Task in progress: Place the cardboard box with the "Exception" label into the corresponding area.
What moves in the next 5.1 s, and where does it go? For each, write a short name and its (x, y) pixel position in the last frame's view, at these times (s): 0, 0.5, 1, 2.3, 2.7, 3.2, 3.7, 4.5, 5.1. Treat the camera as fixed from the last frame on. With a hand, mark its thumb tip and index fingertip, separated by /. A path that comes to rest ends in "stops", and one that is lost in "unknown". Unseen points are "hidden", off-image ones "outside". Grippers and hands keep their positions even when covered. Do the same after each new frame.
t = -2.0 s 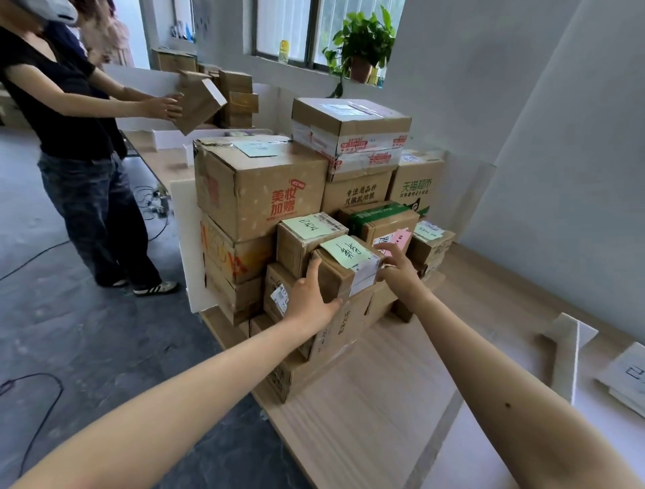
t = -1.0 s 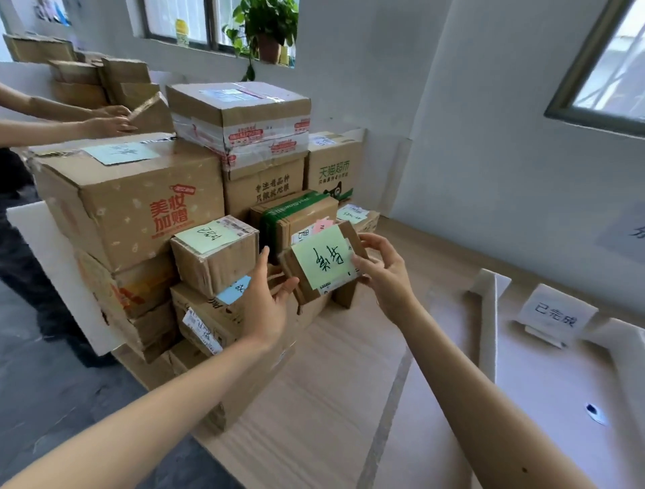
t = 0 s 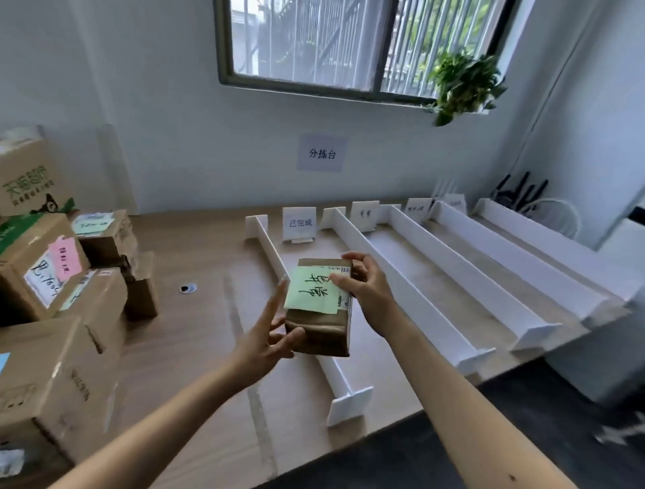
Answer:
small cardboard box with green Exception note: (319, 305) (419, 301) (534, 305) (473, 241) (457, 242) (434, 255) (414, 268) (376, 243) (368, 238)
left hand: (307, 333)/(288, 278) (405, 313)/(409, 293) (518, 313)/(510, 293) (463, 248)/(454, 236) (453, 243)/(439, 238) (431, 260)/(419, 256) (414, 282)/(402, 275) (376, 252)/(369, 260) (385, 262)/(378, 262)
right hand: (331, 277)/(341, 260) (427, 305)/(435, 278) (544, 322)/(542, 295) (483, 251)/(482, 238) (463, 249)/(461, 239) (441, 262)/(439, 253) (426, 280)/(419, 269) (384, 253)/(379, 245) (374, 244)/(369, 236)

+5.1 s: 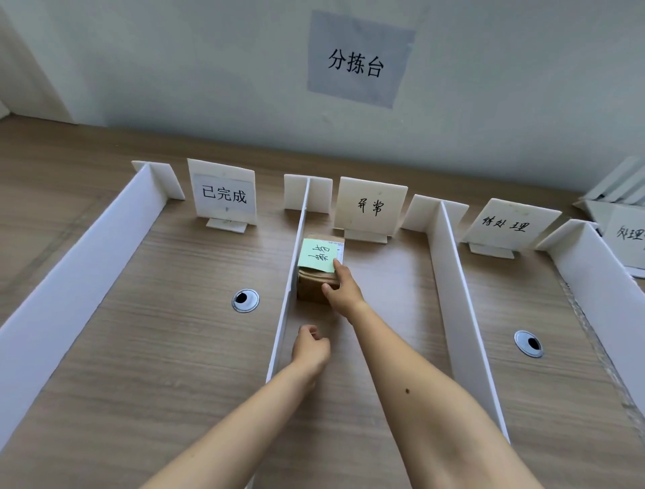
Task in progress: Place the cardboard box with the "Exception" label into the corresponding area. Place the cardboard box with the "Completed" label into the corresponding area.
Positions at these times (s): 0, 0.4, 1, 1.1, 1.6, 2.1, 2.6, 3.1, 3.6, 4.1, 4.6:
left hand: (319, 339)/(315, 327) (298, 318)/(289, 302) outside outside unknown
right hand: (324, 286)/(334, 262) (323, 308)/(330, 284) (45, 407)/(66, 331) outside unknown

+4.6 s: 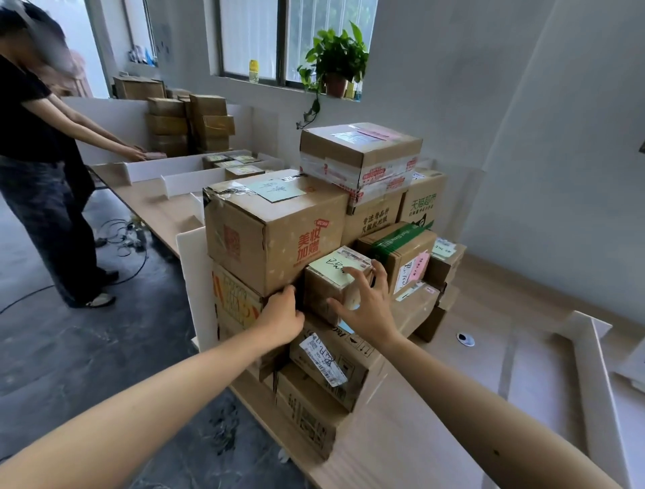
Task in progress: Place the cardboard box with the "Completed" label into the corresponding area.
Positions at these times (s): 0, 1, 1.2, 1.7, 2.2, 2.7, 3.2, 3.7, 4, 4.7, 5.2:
small cardboard box with green Completed note: (338, 282) (383, 287) (432, 293) outside outside outside outside outside outside outside (643, 420)
left hand: (299, 307)/(294, 283) (383, 318)/(379, 273) (433, 332)/(427, 279) outside outside outside outside outside outside outside (633, 440)/(635, 412)
right hand: (329, 298)/(345, 266) (389, 326)/(399, 286) (436, 336)/(452, 294) outside outside outside outside outside outside outside outside

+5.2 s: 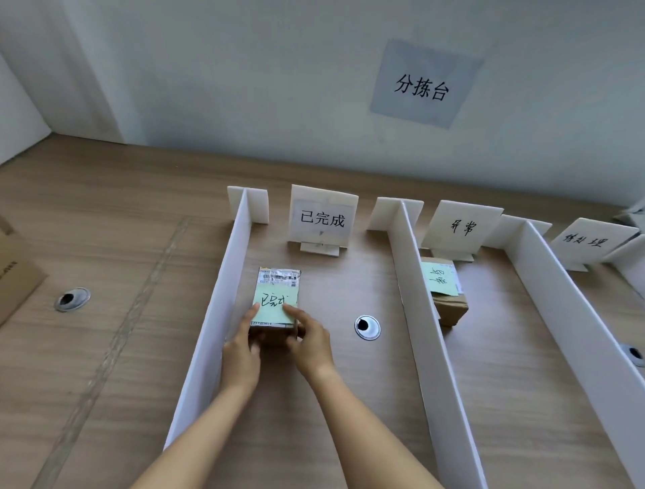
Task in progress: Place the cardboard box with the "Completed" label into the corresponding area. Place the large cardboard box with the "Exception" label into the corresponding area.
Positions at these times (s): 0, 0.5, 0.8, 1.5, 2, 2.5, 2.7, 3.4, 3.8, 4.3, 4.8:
small cardboard box with green Completed note: (275, 302) (272, 276) (273, 268) (270, 273) stops
left hand: (255, 340)/(256, 303) (250, 310)/(252, 273) (254, 297)/(251, 260) (184, 350)/(177, 342) outside unknown
right hand: (294, 344)/(281, 309) (290, 311)/(280, 280) (291, 302)/(278, 270) (251, 315)/(263, 293) outside unknown

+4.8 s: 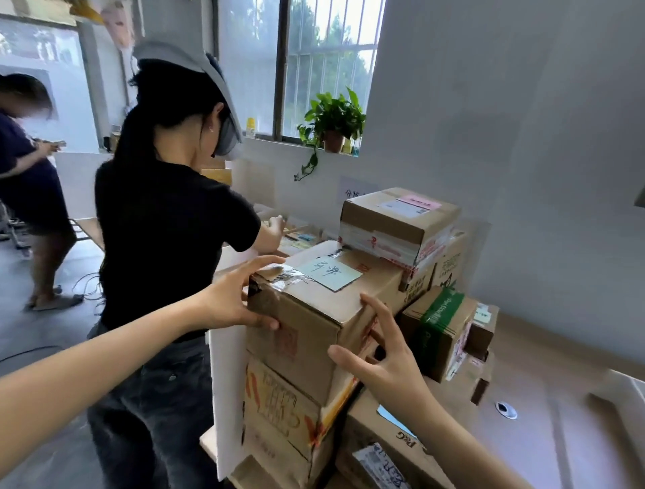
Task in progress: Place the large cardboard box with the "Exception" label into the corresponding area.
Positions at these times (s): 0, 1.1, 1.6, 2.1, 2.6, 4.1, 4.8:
large cardboard box with red print and Exception note: (321, 313) (366, 349) outside hidden hidden hidden hidden
left hand: (283, 327)/(291, 261) (279, 409)/(303, 322) outside unknown
right hand: (328, 352)/(357, 291) (325, 453)/(391, 383) unknown

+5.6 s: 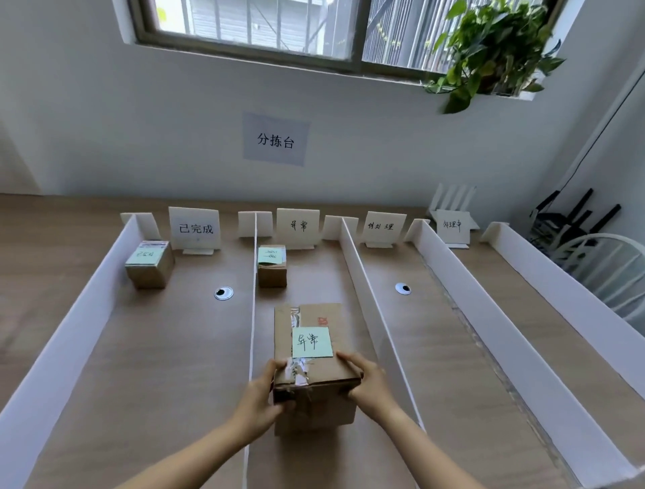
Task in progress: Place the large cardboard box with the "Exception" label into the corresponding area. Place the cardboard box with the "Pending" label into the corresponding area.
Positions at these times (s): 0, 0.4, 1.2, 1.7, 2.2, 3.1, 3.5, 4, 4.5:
large cardboard box with red print and Exception note: (312, 363) (304, 339) (287, 299) (285, 284) (284, 280) (280, 308) (280, 308) hidden hidden
left hand: (291, 406)/(296, 363) (275, 380)/(280, 345) (261, 346)/(264, 316) (260, 316)/(264, 293) (269, 301)/(268, 278) outside unknown
right hand: (356, 398)/(332, 356) (339, 378)/(327, 344) (312, 323)/(303, 305) (311, 305)/(305, 289) (316, 303)/(305, 282) (156, 377)/(166, 329) outside unknown

